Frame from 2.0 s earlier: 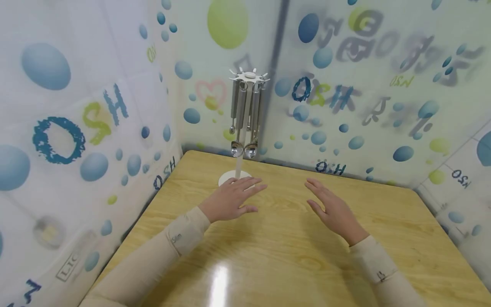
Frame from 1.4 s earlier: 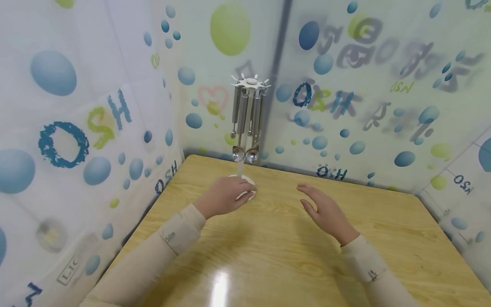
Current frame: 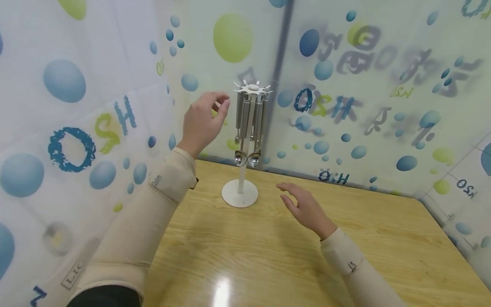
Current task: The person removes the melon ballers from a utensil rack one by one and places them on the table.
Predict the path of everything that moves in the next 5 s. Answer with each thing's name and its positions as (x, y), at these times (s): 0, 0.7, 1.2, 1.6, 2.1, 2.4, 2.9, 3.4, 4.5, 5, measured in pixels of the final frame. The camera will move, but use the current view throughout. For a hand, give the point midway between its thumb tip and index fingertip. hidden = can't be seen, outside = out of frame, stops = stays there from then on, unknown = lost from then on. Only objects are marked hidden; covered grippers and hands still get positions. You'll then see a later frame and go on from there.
left hand: (225, 101) (235, 92) stops
right hand: (274, 191) (273, 189) (272, 187) (272, 178) (265, 156) (262, 139) (255, 124) (251, 119) (255, 116) (256, 117)

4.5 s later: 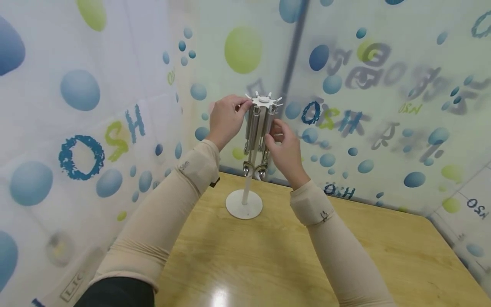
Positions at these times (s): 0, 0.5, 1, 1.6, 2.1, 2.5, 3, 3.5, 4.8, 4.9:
large steel melon baller: (265, 145) (265, 145) (270, 151) (279, 159) (284, 166) (286, 171) (286, 175) (285, 182) (277, 201) (277, 201)
right hand: (265, 126) (266, 128) (268, 134) (277, 142) (282, 148) (285, 151) (286, 157) (284, 163) (275, 183) (275, 184)

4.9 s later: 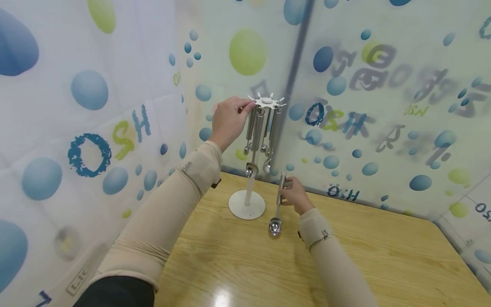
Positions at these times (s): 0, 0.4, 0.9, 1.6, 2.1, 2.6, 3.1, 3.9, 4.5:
large steel melon baller: (279, 202) (279, 205) (278, 208) (274, 212) (275, 215) stops
right hand: (278, 185) (277, 189) (276, 193) (272, 198) (274, 205) (274, 206) (276, 203) (278, 135) (254, 130)

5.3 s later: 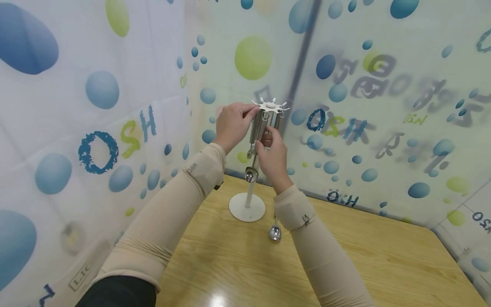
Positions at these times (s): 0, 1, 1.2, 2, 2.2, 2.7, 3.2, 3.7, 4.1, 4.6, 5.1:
large steel melon baller: (257, 148) (259, 153) (262, 155) (278, 168) (282, 169) (291, 175) (295, 182) (298, 189) (300, 195) (296, 205) (294, 210)
right hand: (256, 133) (257, 137) (261, 140) (277, 148) (282, 151) (290, 158) (295, 165) (297, 170) (299, 178) (295, 187) (293, 193)

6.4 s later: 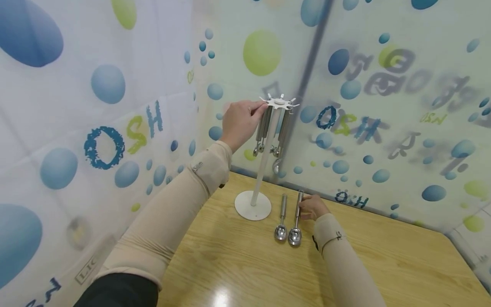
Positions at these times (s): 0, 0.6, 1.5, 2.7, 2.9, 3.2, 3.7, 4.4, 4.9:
right hand: (297, 203) (295, 209) (299, 166) (281, 130) (281, 130) (281, 131) (278, 132) stops

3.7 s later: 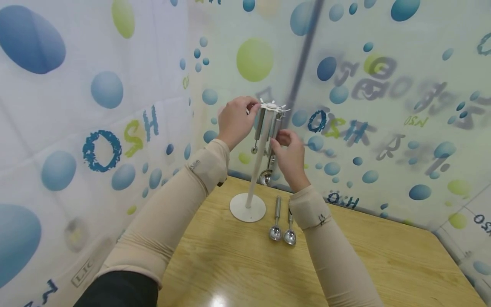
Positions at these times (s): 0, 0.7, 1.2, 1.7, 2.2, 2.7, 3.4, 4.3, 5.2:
large steel melon baller: (272, 151) (271, 151) (272, 151) (271, 150) (273, 149) (275, 152) (283, 159) (297, 170) (307, 185)
right hand: (271, 135) (269, 132) (269, 132) (270, 131) (271, 130) (273, 133) (283, 140) (296, 151) (307, 166)

